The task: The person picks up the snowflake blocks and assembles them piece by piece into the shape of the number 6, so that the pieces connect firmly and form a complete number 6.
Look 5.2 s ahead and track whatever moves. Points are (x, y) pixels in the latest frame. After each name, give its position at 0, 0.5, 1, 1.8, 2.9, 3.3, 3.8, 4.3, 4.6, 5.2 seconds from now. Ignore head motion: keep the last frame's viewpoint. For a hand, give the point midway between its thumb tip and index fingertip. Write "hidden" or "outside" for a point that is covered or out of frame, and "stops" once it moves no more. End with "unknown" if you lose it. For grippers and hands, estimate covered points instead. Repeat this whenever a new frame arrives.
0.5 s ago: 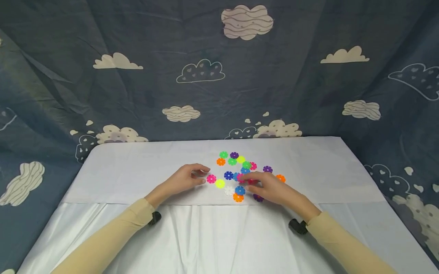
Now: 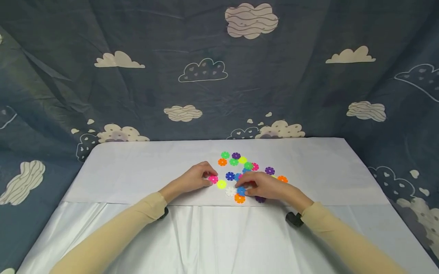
pink snowflake block: (213, 179) (212, 178) (208, 178) (205, 183) (218, 200) (222, 204) (222, 205) stops
light blue snowflake block: (241, 191) (243, 190) (244, 188) (246, 188) (234, 201) (234, 201) (233, 203) (230, 204) (230, 206) (229, 203)
left hand: (222, 179) (219, 178) (215, 178) (210, 184) (227, 202) (230, 206) (230, 209) (232, 209) (231, 211) (226, 209)
right hand: (246, 190) (248, 190) (250, 186) (253, 184) (241, 196) (241, 197) (238, 200) (237, 199) (238, 203) (234, 204)

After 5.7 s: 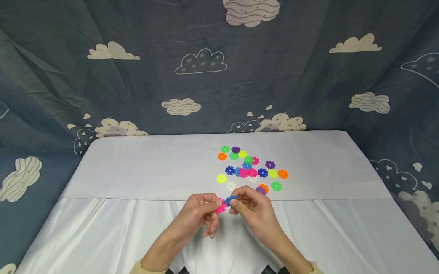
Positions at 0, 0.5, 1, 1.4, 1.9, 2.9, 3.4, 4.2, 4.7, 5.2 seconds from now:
pink snowflake block: (220, 206) (218, 207) (212, 202) (212, 202) (212, 202) (213, 200) stops
light blue snowflake block: (230, 200) (227, 203) (221, 199) stops
left hand: (226, 208) (227, 206) (221, 203) (220, 202) (220, 201) (221, 201) (222, 204) (223, 202) stops
right hand: (237, 200) (234, 205) (258, 189) (247, 192) (246, 193) (246, 187) (239, 194) (238, 191) stops

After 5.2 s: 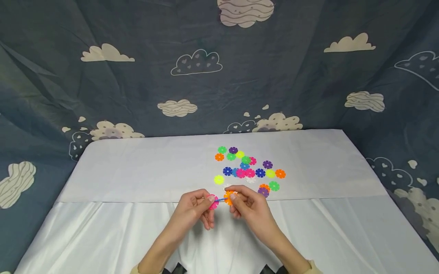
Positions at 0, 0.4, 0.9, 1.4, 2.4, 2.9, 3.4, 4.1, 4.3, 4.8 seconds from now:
pink snowflake block: (213, 202) (212, 210) (205, 226) (197, 218) (197, 215) (198, 217) (200, 223) (203, 230) (205, 229) (202, 225)
light blue snowflake block: (221, 200) (217, 204) (211, 216) (202, 207) (201, 204) (202, 206) (205, 211) (208, 218) (208, 218) (206, 215)
orange snowflake block: (230, 198) (227, 200) (218, 207) (207, 198) (206, 196) (208, 197) (213, 201) (216, 210) (215, 208) (212, 205)
white snowflake block: (228, 185) (228, 185) (228, 185) (228, 185) (236, 193) (233, 194) (225, 198) (222, 203) (221, 201) (218, 199)
left hand: (222, 201) (224, 200) (223, 210) (213, 200) (212, 197) (214, 197) (219, 202) (223, 207) (222, 206) (219, 204)
right hand: (233, 193) (230, 197) (229, 199) (236, 186) (242, 191) (239, 194) (233, 197) (229, 203) (232, 198) (264, 184)

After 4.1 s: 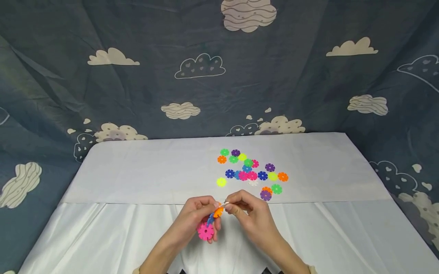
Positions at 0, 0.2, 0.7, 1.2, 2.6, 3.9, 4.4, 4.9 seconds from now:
pink snowflake block: (206, 231) (208, 230) (205, 227) (209, 234) (202, 227) (203, 228) (210, 240) (207, 231)
light blue snowflake block: (211, 220) (211, 220) (208, 216) (213, 223) (206, 215) (208, 217) (209, 230) (204, 223)
orange snowflake block: (218, 212) (218, 210) (214, 207) (219, 214) (214, 207) (214, 210) (208, 221) (200, 213)
white snowflake block: (225, 205) (224, 203) (220, 200) (226, 208) (221, 201) (220, 203) (215, 211) (203, 204)
purple snowflake block: (265, 196) (265, 196) (265, 196) (269, 197) (236, 197) (229, 198) (220, 202) (207, 194)
left hand: (226, 209) (224, 208) (222, 206) (227, 210) (222, 204) (223, 203) (225, 204) (215, 194)
right hand: (232, 205) (234, 200) (266, 186) (271, 195) (242, 194) (235, 193) (231, 199) (270, 185)

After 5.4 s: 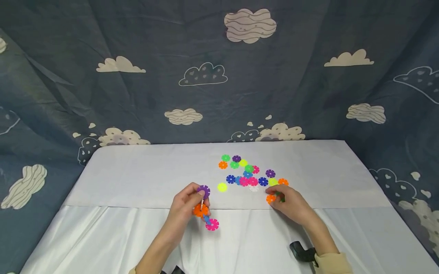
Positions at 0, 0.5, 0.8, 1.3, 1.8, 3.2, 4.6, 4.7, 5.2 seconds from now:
pink snowflake block: (213, 225) (216, 221) (218, 220) (220, 226) (218, 242) (216, 252) (214, 239) stops
light blue snowflake block: (206, 219) (209, 217) (210, 216) (212, 220) (212, 231) (212, 239) (209, 230) stops
orange snowflake block: (201, 211) (201, 208) (203, 208) (205, 212) (208, 220) (210, 227) (202, 219) stops
white snowflake block: (202, 202) (200, 200) (202, 200) (204, 202) (209, 208) (214, 216) (204, 209) stops
purple snowflake block: (204, 192) (200, 189) (201, 190) (204, 191) (213, 199) (220, 208) (208, 199) stops
orange snowflake block: (272, 199) (274, 200) (264, 196) (250, 193) (235, 196) (227, 203) (214, 192) stops
left hand: (212, 193) (209, 191) (211, 190) (212, 191) (221, 198) (226, 206) (214, 197) stops
right hand: (274, 197) (276, 198) (268, 195) (255, 191) (243, 194) (234, 203) (280, 191) (282, 193) (286, 197)

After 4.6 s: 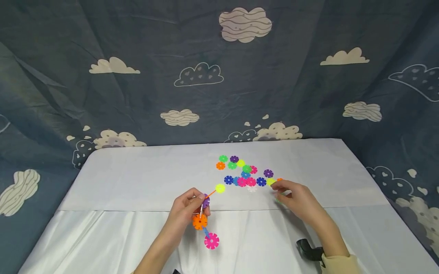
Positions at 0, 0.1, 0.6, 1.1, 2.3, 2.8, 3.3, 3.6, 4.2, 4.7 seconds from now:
pink snowflake block: (212, 241) (212, 241) (211, 240) (211, 240) (212, 249) (212, 254) (213, 251) (233, 251) (220, 231) (229, 228)
light blue snowflake block: (206, 232) (206, 232) (206, 232) (206, 232) (208, 238) (209, 243) (211, 241) (226, 243) (213, 230) (221, 228)
orange snowflake block: (200, 221) (200, 221) (200, 222) (199, 221) (204, 225) (205, 230) (208, 229) (218, 234) (211, 225) (212, 226)
white snowflake block: (202, 211) (201, 211) (201, 211) (201, 210) (206, 215) (209, 220) (212, 220) (218, 224) (212, 222) (207, 221)
purple snowflake block: (205, 201) (205, 201) (205, 201) (205, 200) (212, 206) (215, 211) (217, 211) (220, 215) (206, 212) (204, 214)
orange snowflake block: (211, 194) (212, 194) (211, 193) (211, 193) (218, 200) (223, 205) (224, 207) (226, 206) (220, 212) (207, 208)
green snowflake block: hidden hidden (281, 198) (283, 195) (245, 196) (233, 201) (232, 202) (231, 198) (224, 202) (208, 197)
left hand: (212, 198) (212, 198) (212, 198) (212, 197) (220, 202) (223, 207) (224, 209) (227, 204) (228, 203) (217, 198)
right hand: (278, 191) (280, 193) (285, 197) (283, 197) (248, 192) (240, 196) (236, 199) (236, 195) (231, 200) (237, 197)

